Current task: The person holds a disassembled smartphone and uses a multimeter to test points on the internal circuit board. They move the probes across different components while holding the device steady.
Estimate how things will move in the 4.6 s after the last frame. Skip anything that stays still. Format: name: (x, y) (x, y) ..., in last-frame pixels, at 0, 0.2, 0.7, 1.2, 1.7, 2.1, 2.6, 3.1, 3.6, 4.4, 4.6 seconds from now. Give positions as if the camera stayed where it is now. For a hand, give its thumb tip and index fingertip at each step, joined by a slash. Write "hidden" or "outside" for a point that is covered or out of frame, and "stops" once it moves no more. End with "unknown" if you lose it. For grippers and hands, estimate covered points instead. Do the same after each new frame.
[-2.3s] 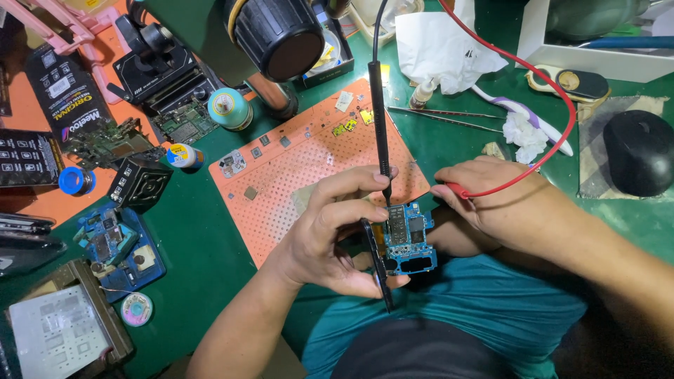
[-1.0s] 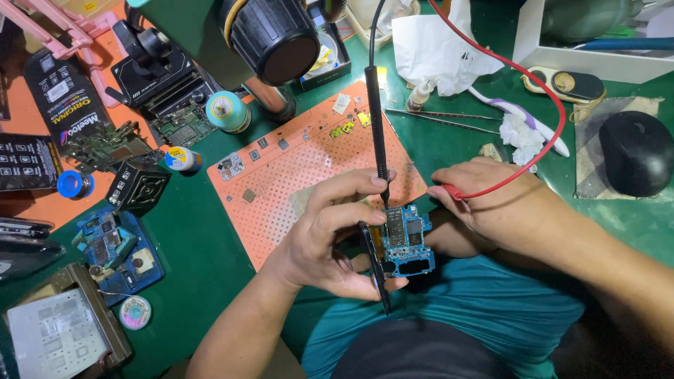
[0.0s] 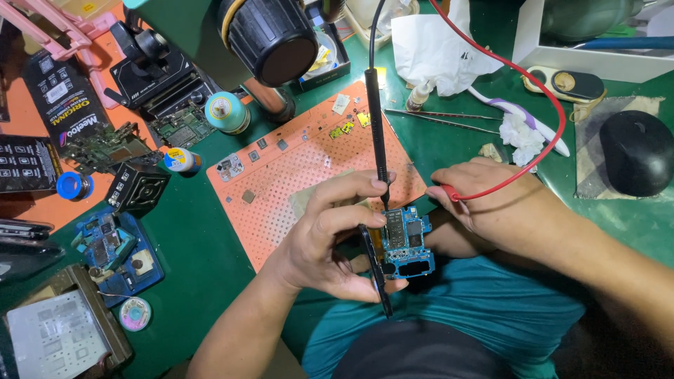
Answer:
red multimeter probe: (451, 193) (451, 192) (449, 193) (449, 193) (448, 194) (453, 194) (540, 256) (502, 297) (488, 299) (480, 301) (479, 301)
right hand: (430, 196)/(440, 199) (431, 197)/(440, 198) (430, 196)/(442, 200) (430, 197)/(441, 200) (428, 196)/(444, 201) (430, 199)/(440, 201) (474, 252)/(444, 229) (441, 288)/(421, 266) (427, 289)/(409, 272) (419, 290)/(407, 271) (416, 288)/(405, 270)

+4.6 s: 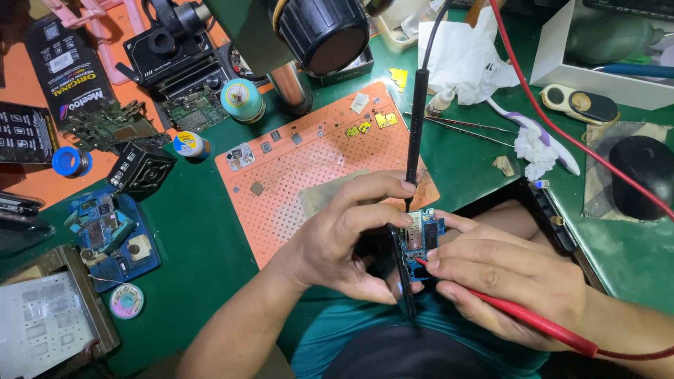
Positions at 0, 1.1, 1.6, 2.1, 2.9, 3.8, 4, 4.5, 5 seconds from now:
disassembled smartphone with blue circuit board: (404, 263) (402, 279) (402, 280) (405, 263) (413, 258) stops
red multimeter probe: (510, 308) (494, 319) (494, 321) (569, 254) (499, 165) (496, 169) (494, 169) (492, 171) (489, 173)
black multimeter probe: (416, 135) (414, 153) (414, 153) (409, 138) (405, 136) (404, 136) (401, 136) (406, 134) (411, 135)
left hand: (420, 289)/(402, 219) (417, 314)/(408, 231) (415, 316)/(408, 234) (421, 291)/(405, 215) (430, 289)/(409, 214) (427, 289)/(407, 215) stops
right hand: (442, 292)/(432, 273) (438, 298)/(431, 287) (437, 299)/(431, 288) (512, 248)/(473, 229) (468, 165)/(451, 181) (461, 169)/(449, 186) (459, 171)/(447, 185) stops

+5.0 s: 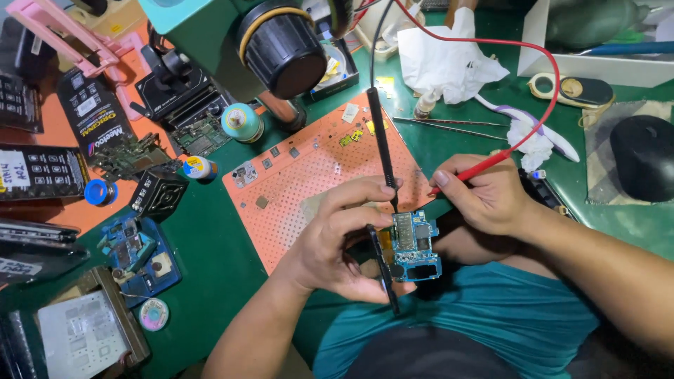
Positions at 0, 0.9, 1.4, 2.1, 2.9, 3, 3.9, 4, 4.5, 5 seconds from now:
disassembled smartphone with blue circuit board: (392, 260) (374, 281) outside outside outside outside (510, 376) outside outside outside
red multimeter probe: (472, 172) (473, 168) (551, 296) (493, 266) (444, 364) (444, 364) hidden hidden hidden hidden
black multimeter probe: (382, 144) (381, 161) (507, 234) hidden hidden hidden hidden hidden hidden hidden
left hand: (410, 293)/(384, 219) (394, 331)/(385, 226) outside/(479, 358) outside unknown
right hand: (440, 174)/(435, 186) (448, 154)/(435, 172) (499, 280)/(444, 271) (499, 275)/(540, 275) outside outside (510, 376)/(555, 330) outside/(561, 342) outside outside

